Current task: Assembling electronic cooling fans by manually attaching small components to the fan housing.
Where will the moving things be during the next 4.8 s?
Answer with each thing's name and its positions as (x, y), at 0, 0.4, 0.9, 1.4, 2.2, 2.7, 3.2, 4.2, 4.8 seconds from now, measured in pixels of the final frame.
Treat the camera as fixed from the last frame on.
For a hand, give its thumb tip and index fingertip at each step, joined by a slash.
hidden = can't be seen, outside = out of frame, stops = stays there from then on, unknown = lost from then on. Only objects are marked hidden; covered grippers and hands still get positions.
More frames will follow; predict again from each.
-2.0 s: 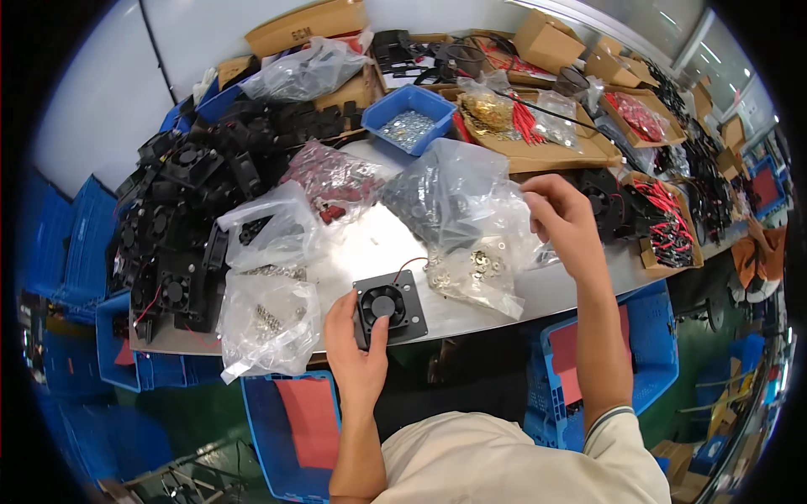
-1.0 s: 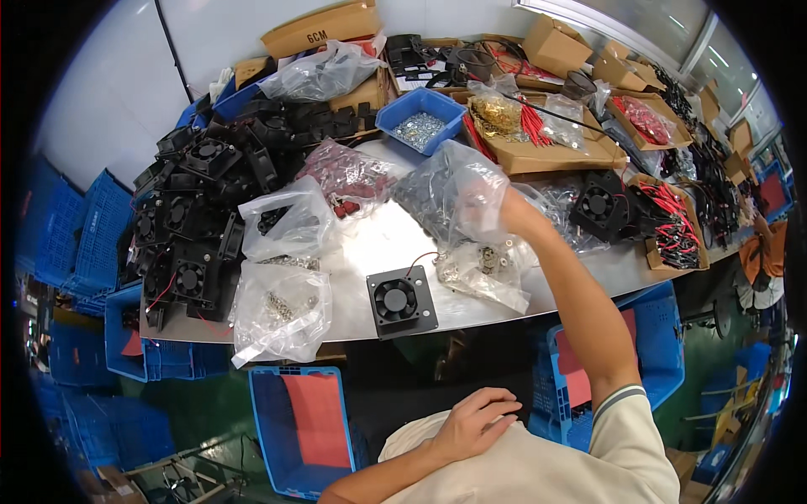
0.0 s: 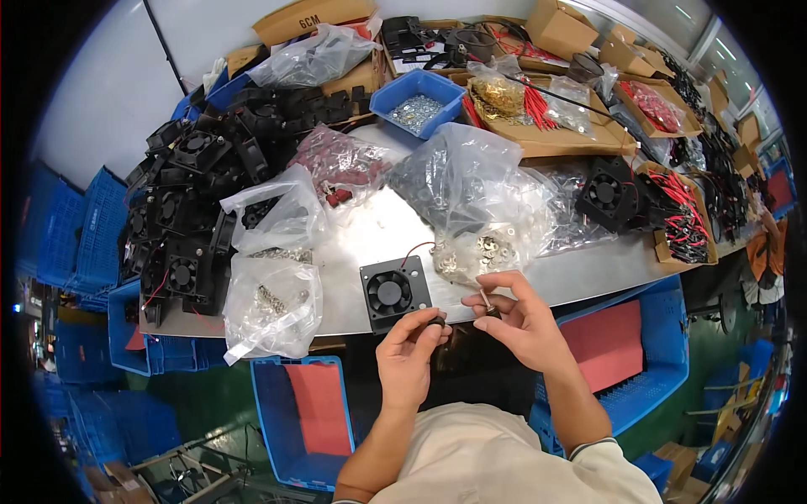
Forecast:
black-headed metal terminal post: (489, 306) (489, 308) (474, 317) (471, 322) (467, 334) (470, 324) (483, 325) (472, 338) (461, 322)
black plastic insulating bushing: (438, 324) (435, 321) (435, 325) (444, 330) (452, 334) (441, 340) (461, 338) (448, 338) (461, 324)
left hand: (433, 328)/(431, 309) (432, 331)/(427, 308) (435, 336)/(429, 310) (447, 337)/(441, 315) (451, 341)/(450, 330) (429, 330)/(444, 316) (449, 342)/(455, 306) (441, 344)/(440, 321) (418, 329)/(414, 284)
right hand: (480, 321)/(478, 280) (486, 319)/(481, 295) (478, 325)/(469, 305) (479, 332)/(473, 312) (469, 348)/(469, 326) (474, 336)/(477, 317) (490, 334)/(482, 318) (480, 348)/(480, 330) (464, 336)/(458, 324)

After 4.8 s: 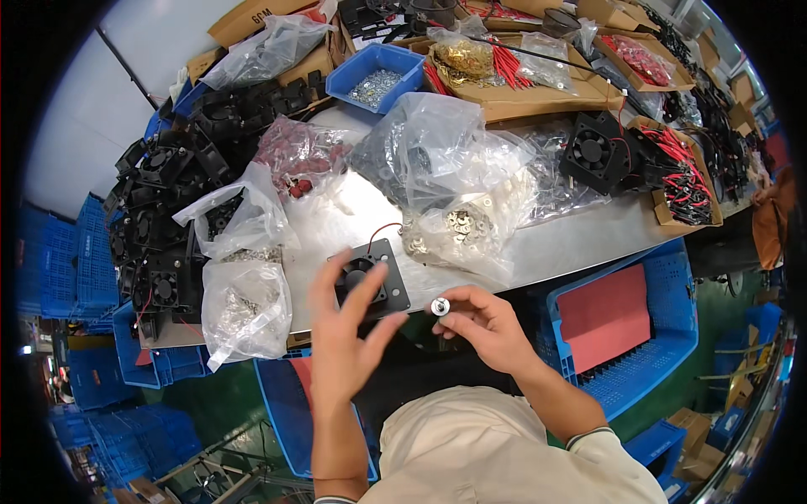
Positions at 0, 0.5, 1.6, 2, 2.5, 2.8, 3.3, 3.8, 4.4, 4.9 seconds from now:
black cooling fan with mounting plate: (372, 280) (370, 275) (366, 273) (368, 290) (364, 289) (370, 299) (375, 265) stops
black-headed metal terminal post: (440, 306) (397, 286) hidden hidden hidden hidden hidden hidden hidden hidden
left hand: (393, 318)/(381, 271) (371, 309)/(354, 262) (398, 296)/(389, 267) (390, 292)/(382, 269) (388, 293)/(378, 268) (391, 294)/(382, 268) (388, 295)/(376, 253) stops
right hand: (444, 322)/(437, 308) (422, 297)/(416, 281) (244, 205)/(248, 200) (241, 218)/(238, 208) (235, 223)/(240, 214) (252, 260)/(242, 255) (412, 274)/(410, 264) (398, 273)/(403, 270) stops

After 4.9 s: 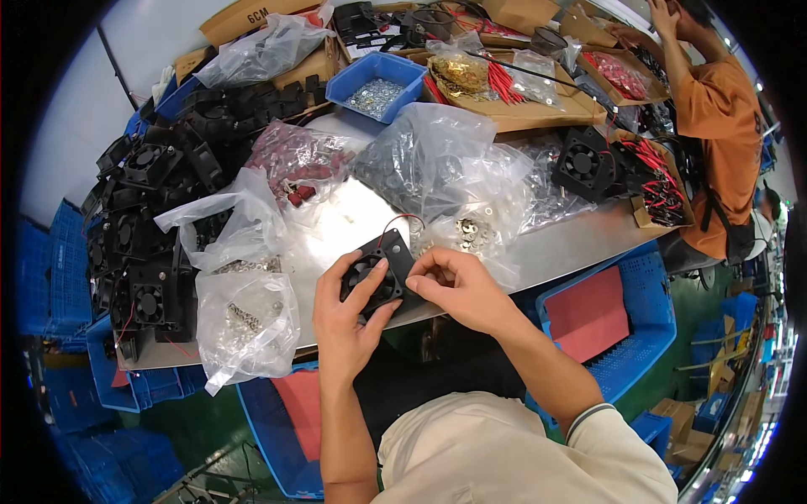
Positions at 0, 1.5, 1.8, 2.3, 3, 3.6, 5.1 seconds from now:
small round black plastic cap: hidden (413, 278) (416, 278) (421, 280) (467, 252) (487, 241) (413, 280)
right hand: (410, 283)/(412, 280) (419, 280)/(415, 273) (424, 286)/(413, 273) (432, 288)/(418, 273) (476, 264)/(463, 242) (504, 239)/(476, 228) (424, 289)/(416, 275)

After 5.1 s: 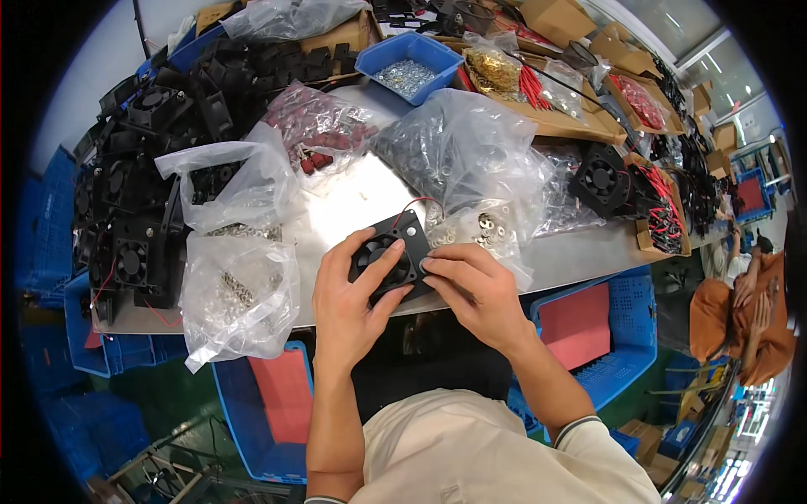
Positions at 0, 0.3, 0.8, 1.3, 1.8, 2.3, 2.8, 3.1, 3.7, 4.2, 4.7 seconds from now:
small round black plastic cap: (425, 268) (437, 264) (451, 255) (463, 249) (443, 260) (429, 264) (425, 264) (446, 256) (437, 255) (425, 266) (423, 265)
right hand: (435, 279)/(430, 264) (441, 279)/(432, 251) (453, 270)/(445, 244) (475, 255)/(453, 237) (447, 272)/(440, 244) (438, 275)/(428, 254) (436, 274)/(427, 251) (445, 274)/(443, 245) (441, 270)/(437, 243) (433, 276)/(423, 255) (433, 275)/(424, 254)

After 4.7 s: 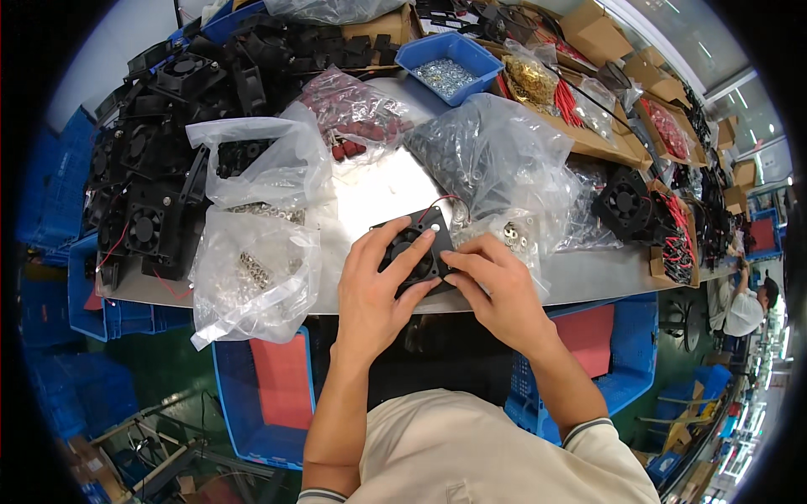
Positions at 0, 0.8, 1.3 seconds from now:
right hand: (455, 277)/(449, 254) (506, 238)/(507, 229) (507, 231)/(508, 225)

